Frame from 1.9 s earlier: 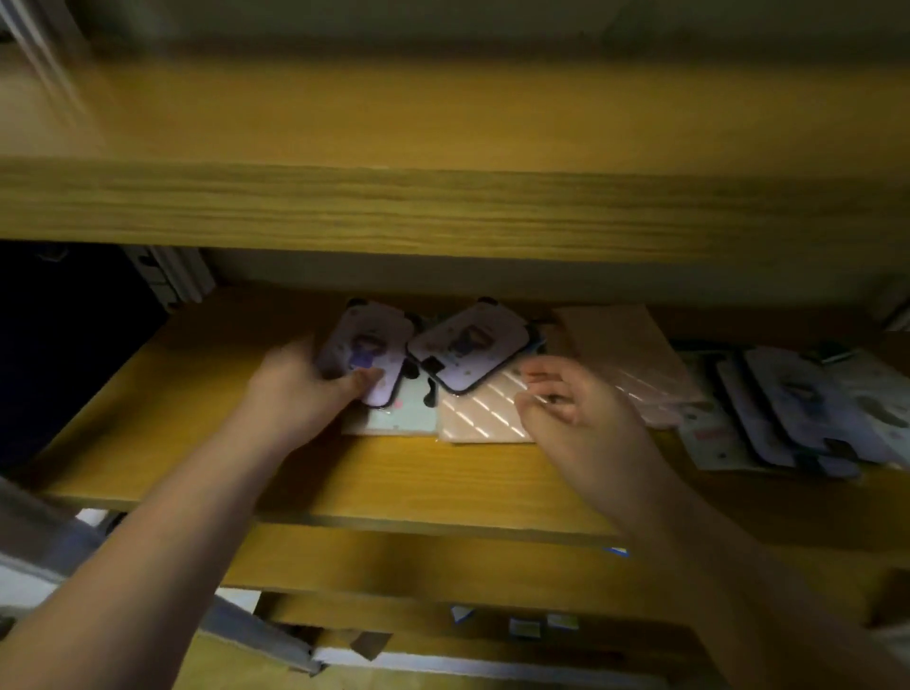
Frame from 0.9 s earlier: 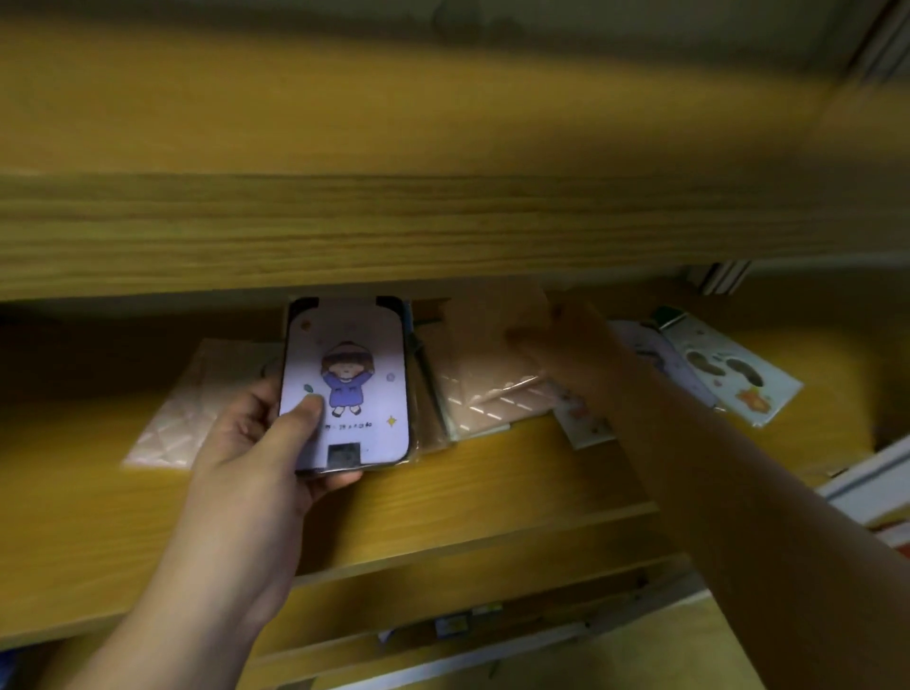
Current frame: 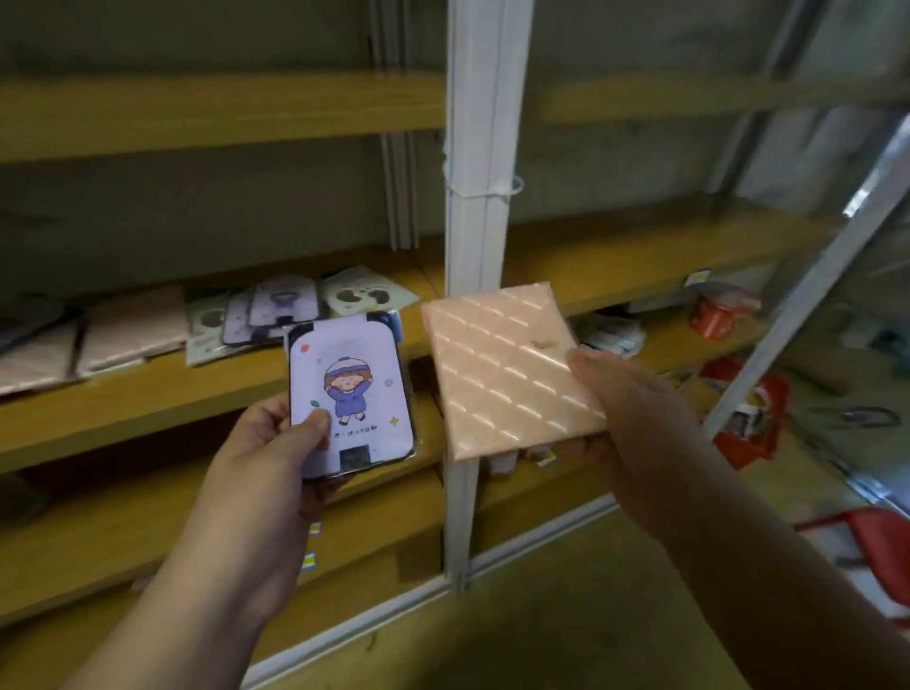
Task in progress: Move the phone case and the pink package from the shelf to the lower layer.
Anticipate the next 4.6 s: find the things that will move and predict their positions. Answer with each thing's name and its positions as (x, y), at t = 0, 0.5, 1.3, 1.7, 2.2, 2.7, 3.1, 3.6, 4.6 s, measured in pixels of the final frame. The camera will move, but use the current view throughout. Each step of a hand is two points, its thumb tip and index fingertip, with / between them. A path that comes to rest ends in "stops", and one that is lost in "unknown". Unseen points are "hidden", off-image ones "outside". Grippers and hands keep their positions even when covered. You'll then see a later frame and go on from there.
purple cartoon phone case: (350, 394) (596, 340) (618, 250) stops
pink quilted package: (512, 368) (720, 333) (711, 249) (682, 241) stops
left hand: (325, 413)/(328, 396) (596, 340)/(592, 328) (627, 241)/(631, 235) (632, 256)/(619, 237) (664, 255)/(650, 237) (653, 247)/(616, 220) (610, 319)/(540, 291) (338, 463)/(250, 423) outside
right hand: (567, 357)/(554, 359) (793, 320)/(757, 325) (750, 236)/(747, 243) (720, 225)/(718, 227) (712, 222)/(707, 224) (675, 237)/(656, 224) (603, 295)/(577, 273) (405, 387)/(373, 353) (131, 339)/(124, 318)

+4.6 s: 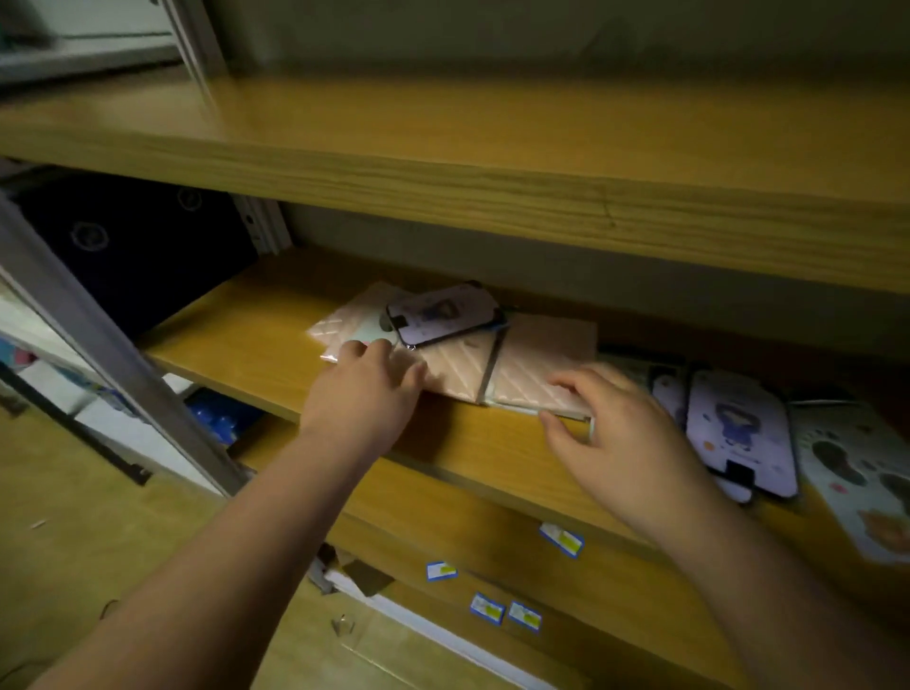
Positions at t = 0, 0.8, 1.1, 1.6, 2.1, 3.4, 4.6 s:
purple cartoon phone case: (444, 312) (438, 323) (442, 329) (434, 312) (497, 348) hidden hidden
pink quilted package: (452, 363) (394, 361) (353, 336) (332, 326) (387, 341) hidden outside
left hand: (422, 361)/(388, 347) (361, 342)/(363, 331) (321, 329)/(320, 315) (303, 328)/(298, 312) (352, 348)/(359, 334) unknown
right hand: (544, 414)/(545, 378) (464, 350)/(489, 341) (411, 344)/(464, 330) (410, 317)/(465, 297) (523, 352)/(524, 346) unknown

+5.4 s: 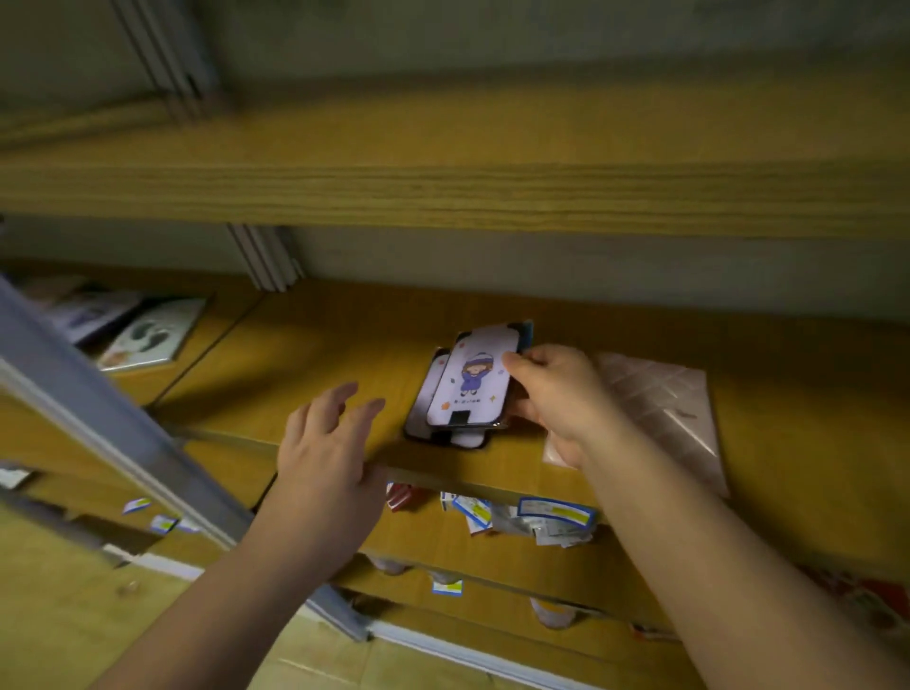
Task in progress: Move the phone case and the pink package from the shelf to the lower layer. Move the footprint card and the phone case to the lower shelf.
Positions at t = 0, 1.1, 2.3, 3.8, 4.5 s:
left hand: (371, 465)/(381, 397) outside outside outside outside
right hand: (504, 359)/(501, 359) outside outside outside outside

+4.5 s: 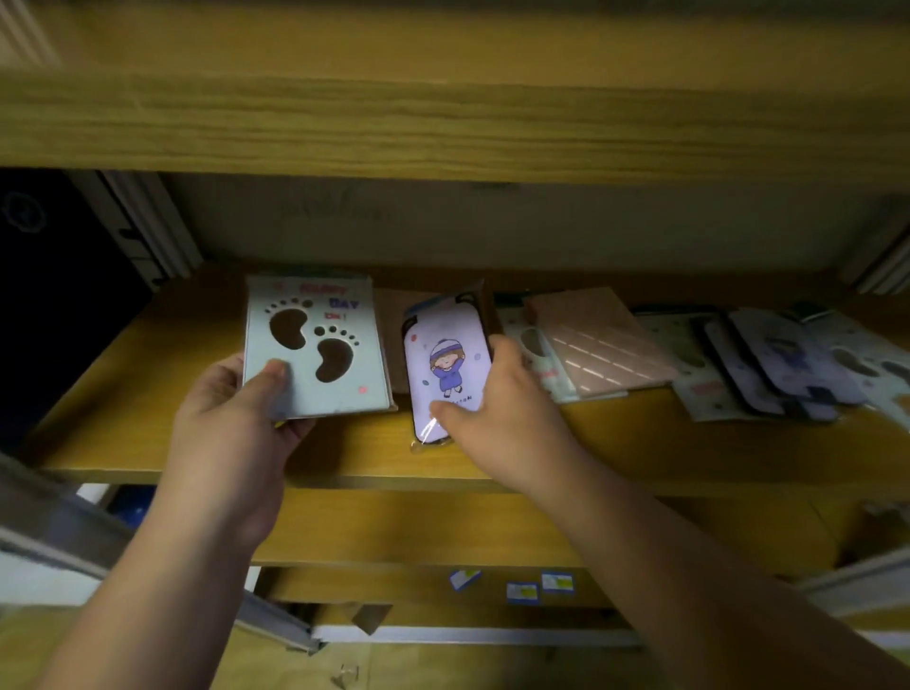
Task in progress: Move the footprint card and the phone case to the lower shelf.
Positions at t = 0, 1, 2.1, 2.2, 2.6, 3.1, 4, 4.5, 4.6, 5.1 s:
green footprint card: (316, 346) outside outside outside outside outside outside stops
purple cartoon phone case: (448, 368) outside outside outside outside outside stops
left hand: (277, 363)/(277, 349) outside outside outside outside outside outside outside outside outside
right hand: (434, 402)/(470, 346) outside outside outside outside outside outside outside outside outside

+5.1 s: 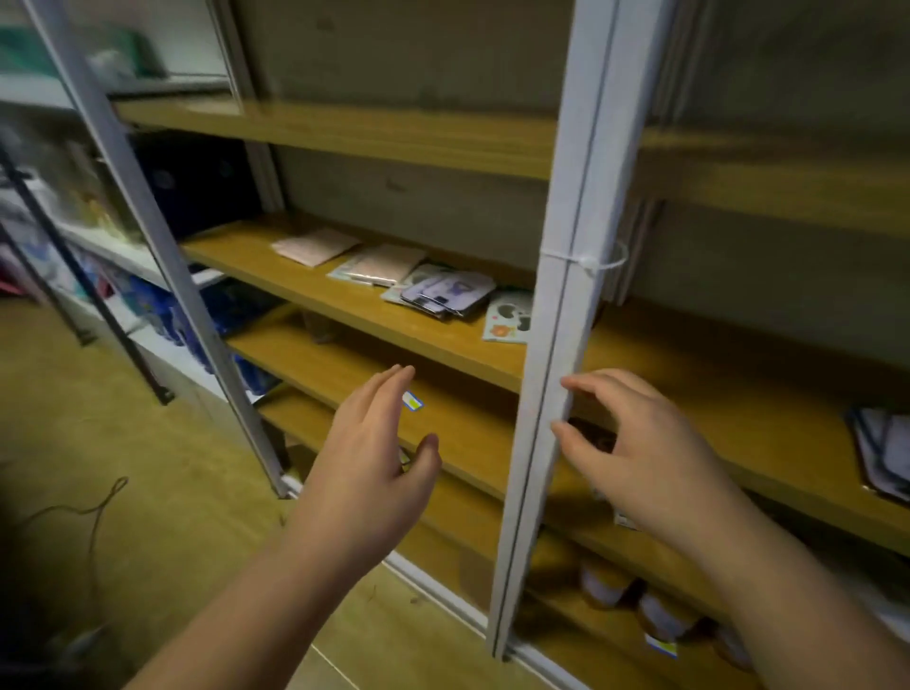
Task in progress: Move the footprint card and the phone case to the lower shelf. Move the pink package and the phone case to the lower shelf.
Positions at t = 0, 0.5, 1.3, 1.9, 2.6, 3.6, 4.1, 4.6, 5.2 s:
pink quilted package: (318, 245) (318, 245) (318, 245) (309, 245) (348, 254) (350, 267) (439, 412) (694, 485) (825, 377)
purple cartoon phone case: (458, 290) (458, 290) (458, 290) (458, 290) (452, 284) (428, 322) (571, 528) outside outside
left hand: (439, 434)/(413, 354) (333, 360)/(321, 313) (301, 263)/(302, 245) (307, 253)/(294, 237) (340, 251)/(344, 243) (342, 269)/(356, 260) (424, 406)/(447, 376) (669, 473)/(666, 444) (794, 382)/(781, 366)
right hand: (552, 421)/(554, 370) (391, 340)/(399, 308) (339, 271)/(347, 257) (318, 260)/(333, 248) (423, 291)/(468, 293) (446, 332)/(434, 335) (616, 599)/(607, 586) outside outside

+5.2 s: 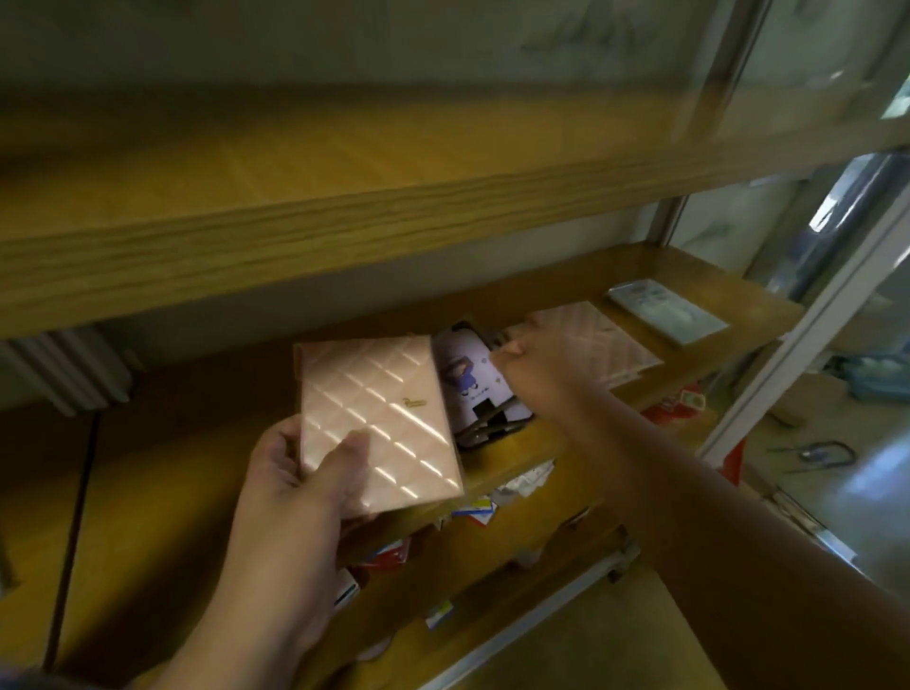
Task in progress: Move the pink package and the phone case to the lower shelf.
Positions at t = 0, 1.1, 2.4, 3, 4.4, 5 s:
pink quilted package: (378, 423) (610, 327) (672, 355) hidden hidden hidden
left hand: (360, 434)/(340, 411) (566, 349)/(551, 337) (461, 587)/(376, 555) unknown
right hand: (500, 350)/(501, 368) (714, 334)/(697, 304) (497, 510)/(463, 462) unknown

